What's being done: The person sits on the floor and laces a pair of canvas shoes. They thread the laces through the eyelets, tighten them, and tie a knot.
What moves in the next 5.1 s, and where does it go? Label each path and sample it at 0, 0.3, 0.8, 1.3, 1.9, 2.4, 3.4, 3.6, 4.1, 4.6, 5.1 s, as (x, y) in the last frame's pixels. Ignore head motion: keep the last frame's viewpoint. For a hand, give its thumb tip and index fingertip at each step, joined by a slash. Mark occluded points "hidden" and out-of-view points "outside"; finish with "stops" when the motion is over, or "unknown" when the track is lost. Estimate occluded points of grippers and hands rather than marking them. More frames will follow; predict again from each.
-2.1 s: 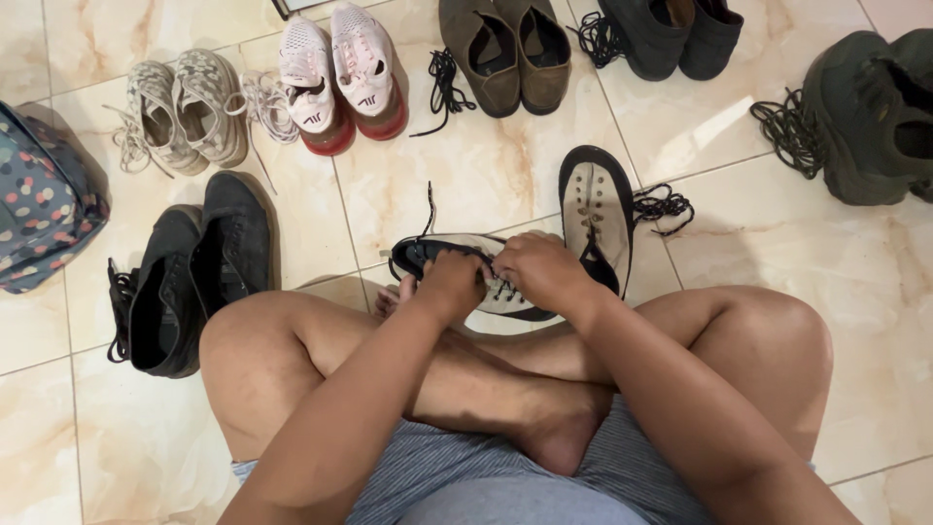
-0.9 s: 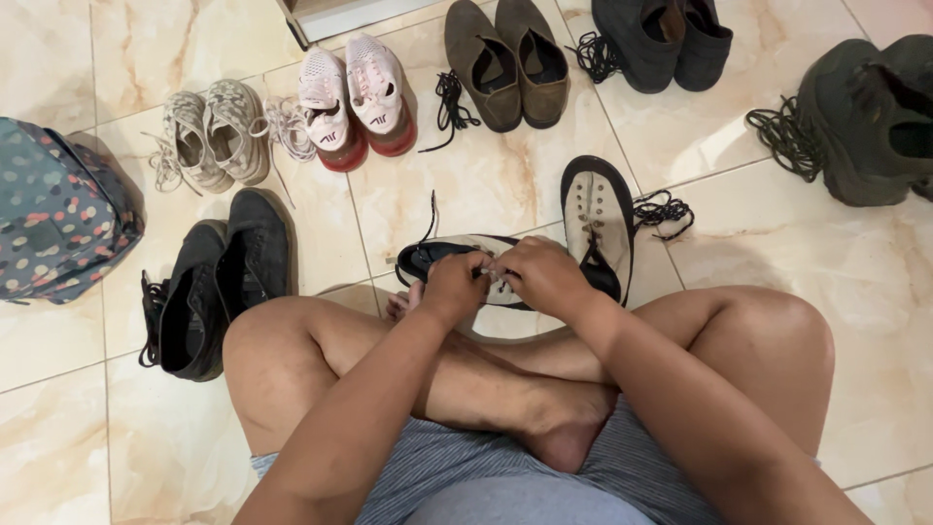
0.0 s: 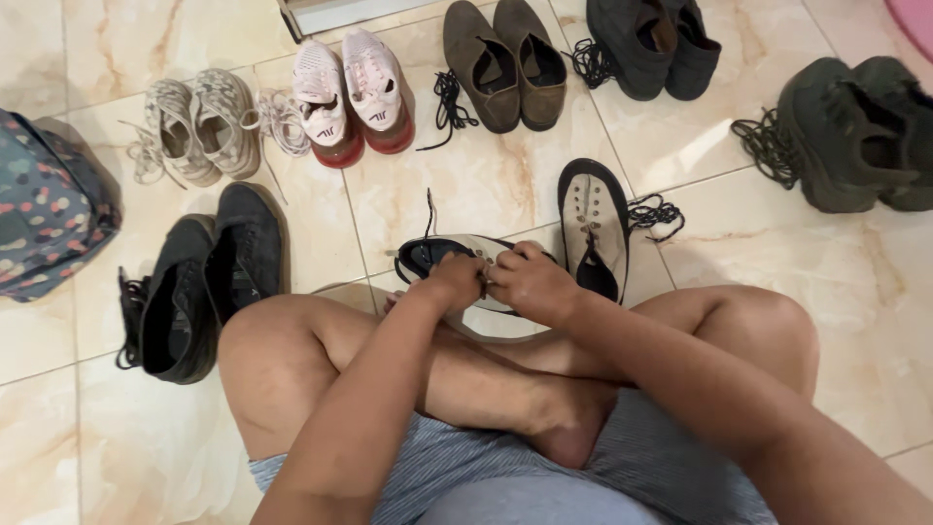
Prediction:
black speckled shoelace: (487, 277) (486, 274) (482, 304) (499, 292) (496, 277) (492, 280) (495, 277) (497, 277) (494, 276) (491, 277) (503, 302)
right hand: (507, 294)/(493, 291) (505, 299)/(493, 294) (456, 407)/(449, 402) (518, 307)/(522, 295) (517, 286)/(511, 282) (506, 290)/(510, 286) (509, 285)/(505, 281) (510, 286)/(503, 282) (507, 289)/(504, 280) (499, 296)/(498, 287) (475, 428)/(469, 420)

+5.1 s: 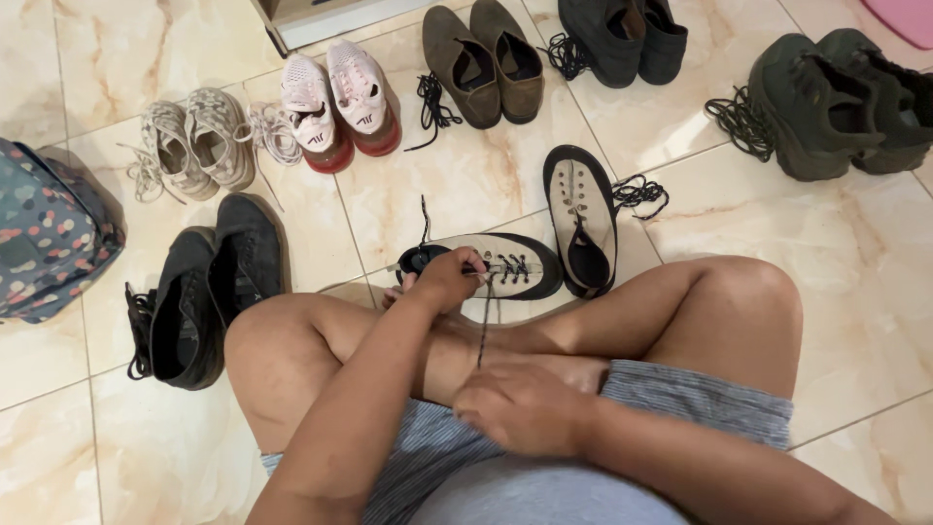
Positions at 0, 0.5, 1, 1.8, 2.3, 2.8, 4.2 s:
black speckled shoelace: (488, 292) (495, 257) (477, 253) (487, 271) (488, 275) (487, 274) (476, 268)
left hand: (480, 283)/(476, 277) (464, 276)/(445, 276) (463, 267)/(460, 269) (464, 268)/(467, 268) (467, 265)/(466, 270) (468, 265)/(465, 272) (457, 260)/(459, 270)
right hand: (473, 416)/(467, 408) (465, 147)/(468, 140) (461, 125)/(458, 111) (474, 241)/(474, 239) (485, 250)/(485, 252) (480, 251)/(474, 247) (429, 361)/(413, 356)

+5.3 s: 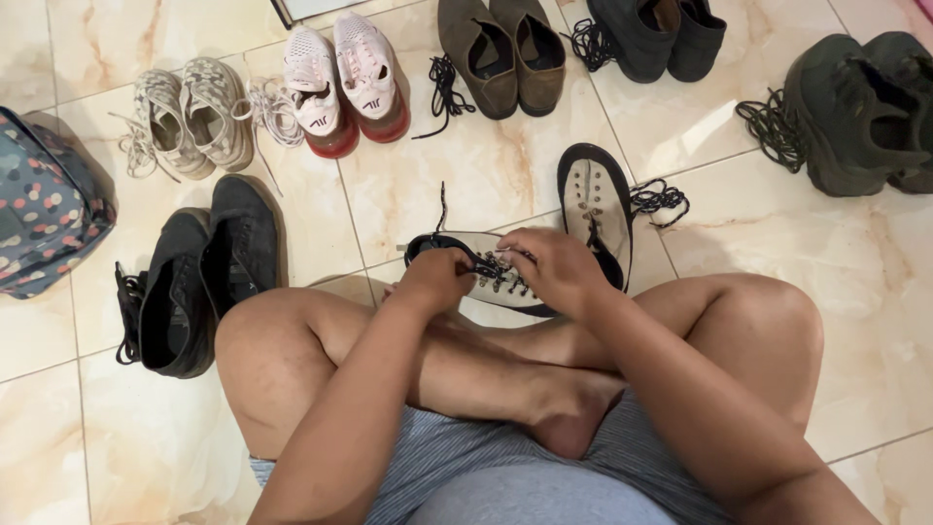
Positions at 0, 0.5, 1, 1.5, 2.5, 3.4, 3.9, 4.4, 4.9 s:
black speckled shoelace: (496, 271) (481, 271) (499, 272) (504, 270) (483, 273) (477, 278) (475, 277) (465, 269) (496, 282)
right hand: (506, 257)/(503, 248) (490, 275)/(490, 273) (505, 249)/(505, 246) (522, 235)/(521, 230) (494, 287)/(495, 282) (486, 272)/(480, 270) (485, 279)/(478, 272) (477, 292)/(474, 282) (462, 371)/(465, 365)

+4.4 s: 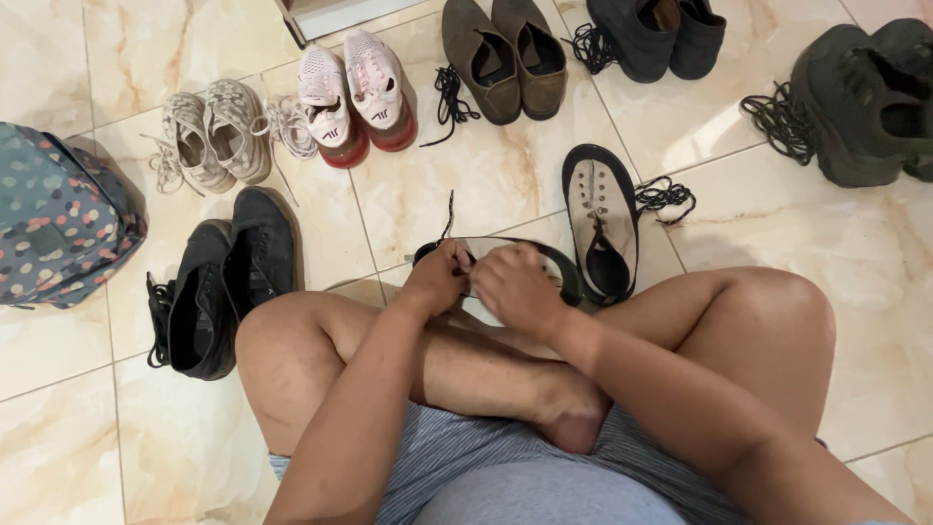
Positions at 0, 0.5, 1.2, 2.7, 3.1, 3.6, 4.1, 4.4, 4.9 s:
black speckled shoelace: (469, 268) (495, 277) (499, 273) (516, 272) (517, 266) (522, 265) (538, 260) (540, 269) (540, 271)
left hand: (470, 280)/(462, 266) (469, 279)/(468, 269) (470, 269)/(468, 243) (482, 272)/(478, 251) (483, 268)/(479, 250) (486, 265)/(480, 250) (499, 265)/(474, 257) (515, 263)/(512, 253) (511, 281)/(516, 257)
right hand: (480, 289)/(477, 280) (463, 365)/(465, 358) (524, 271)/(520, 247) (521, 257)/(520, 256) (524, 239)/(521, 226) (539, 234)/(525, 214) (596, 179)/(586, 169) (589, 252)/(580, 241) (582, 254)/(578, 247)

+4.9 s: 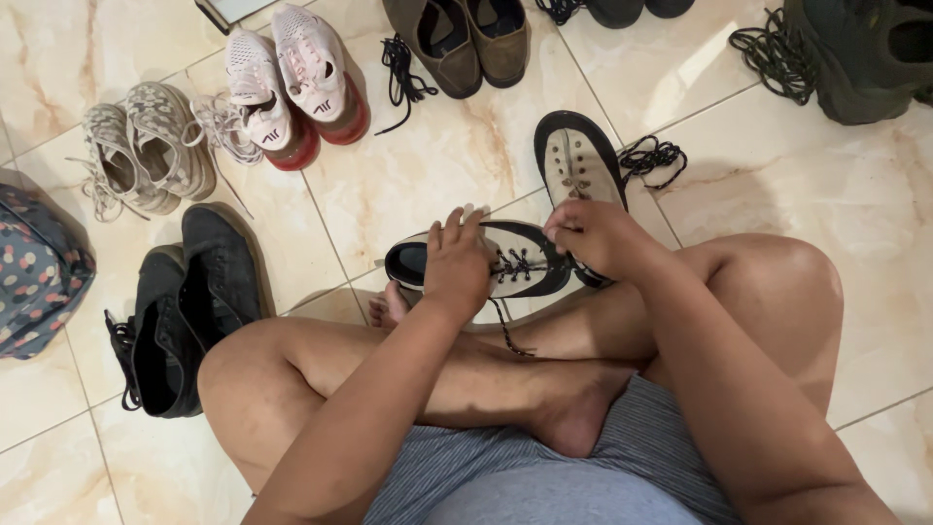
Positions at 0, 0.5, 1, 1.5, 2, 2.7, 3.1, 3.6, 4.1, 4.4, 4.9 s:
black speckled shoelace: (512, 265) (508, 267) (502, 269) (495, 273) (505, 269) (500, 271) (497, 270) (497, 285) stops
right hand: (555, 241)/(550, 233) (521, 260)/(518, 252) (514, 273)/(511, 268) (509, 286)/(511, 278) (524, 268)/(522, 262) (513, 273)/(511, 273) (499, 269)/(503, 258) (506, 269)/(503, 270) (510, 271)/(508, 265) (509, 273)/(510, 277) (499, 277)/(505, 272)

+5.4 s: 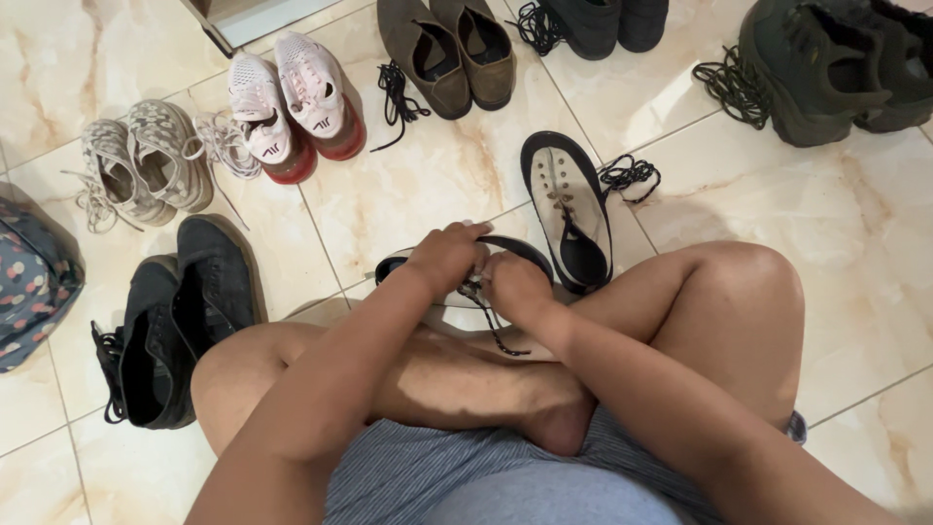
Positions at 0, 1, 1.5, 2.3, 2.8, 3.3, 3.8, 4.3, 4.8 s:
black speckled shoelace: (475, 290) (478, 292) (477, 291) (476, 291) (461, 270) (453, 254) (474, 253) (469, 279) (461, 282)
left hand: (465, 268)/(473, 271) (463, 280)/(472, 271) (467, 261)/(478, 254) (474, 271)/(486, 262) (367, 167)/(366, 163) (327, 90)/(326, 87) (425, 103)/(426, 95) (453, 252)/(455, 242) (331, 224)/(329, 215)
right hand: (487, 280)/(491, 277) (482, 281)/(491, 278) (487, 281)/(482, 277) (487, 282)/(491, 282) (486, 281)/(487, 279) (485, 285)/(483, 267) (480, 289)/(482, 274) (477, 271)/(472, 264) (473, 270)/(471, 271)

